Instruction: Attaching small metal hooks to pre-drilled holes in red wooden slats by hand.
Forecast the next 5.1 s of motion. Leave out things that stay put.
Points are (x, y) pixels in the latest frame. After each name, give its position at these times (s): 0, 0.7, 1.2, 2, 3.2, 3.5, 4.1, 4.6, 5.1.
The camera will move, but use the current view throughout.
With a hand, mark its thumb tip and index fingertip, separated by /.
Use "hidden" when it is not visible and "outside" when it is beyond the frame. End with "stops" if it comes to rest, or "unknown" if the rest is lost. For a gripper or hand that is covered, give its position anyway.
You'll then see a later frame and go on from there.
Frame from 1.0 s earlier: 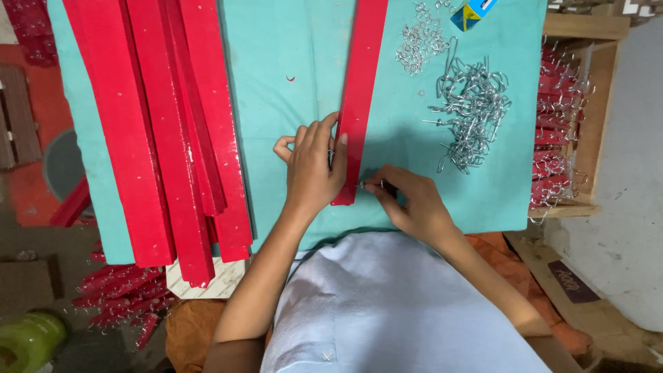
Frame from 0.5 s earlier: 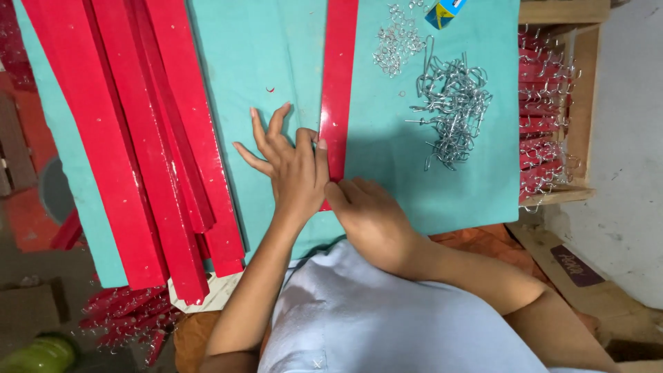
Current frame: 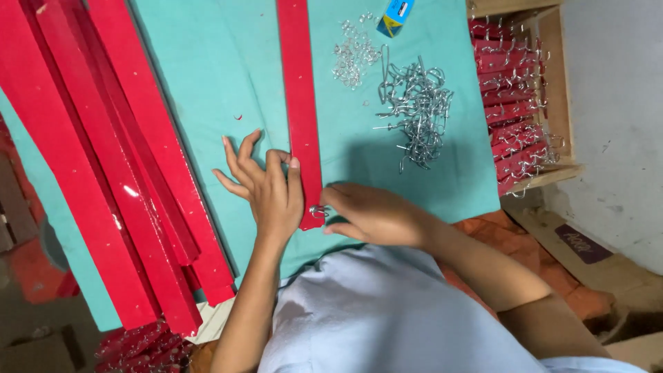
red wooden slat: (299, 98) (297, 110) (292, 129) (294, 133) (294, 117) (294, 118) (292, 128) stops
metal hook: (319, 211) (333, 250) stops
metal hook: hidden (396, 141) (380, 141) (329, 189) (310, 196) stops
metal hook: hidden hidden hidden hidden (381, 113) (386, 135) (313, 127) (310, 123) (317, 127)
left hand: (296, 158)/(288, 166) (310, 185)/(299, 196) (301, 158)/(286, 175) (297, 157)/(287, 178) (300, 157)/(289, 178) (300, 156)/(289, 174) (292, 142)/(283, 166) stops
right hand: (337, 222)/(333, 201) (398, 146)/(405, 150) (387, 136)/(387, 127) (334, 187)/(331, 188) (389, 113)/(394, 114) (386, 137)/(395, 134) (318, 125)/(318, 120) (314, 117)/(313, 124) (316, 125)/(319, 130)

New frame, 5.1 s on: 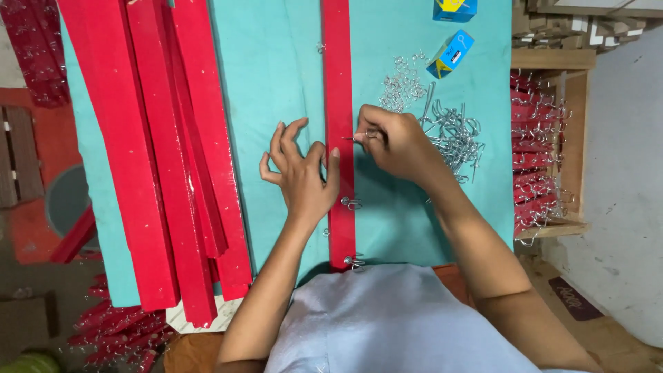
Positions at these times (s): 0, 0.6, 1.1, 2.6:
metal hook: (365, 137) (362, 132) (352, 131) (339, 126)
left hand: (335, 148)/(322, 168) (334, 148)/(322, 166) (337, 147)/(323, 167) (325, 146)/(311, 129)
right hand: (363, 135)/(366, 140) (358, 129)/(361, 141) (350, 130)/(354, 139) (438, 117)/(436, 108)

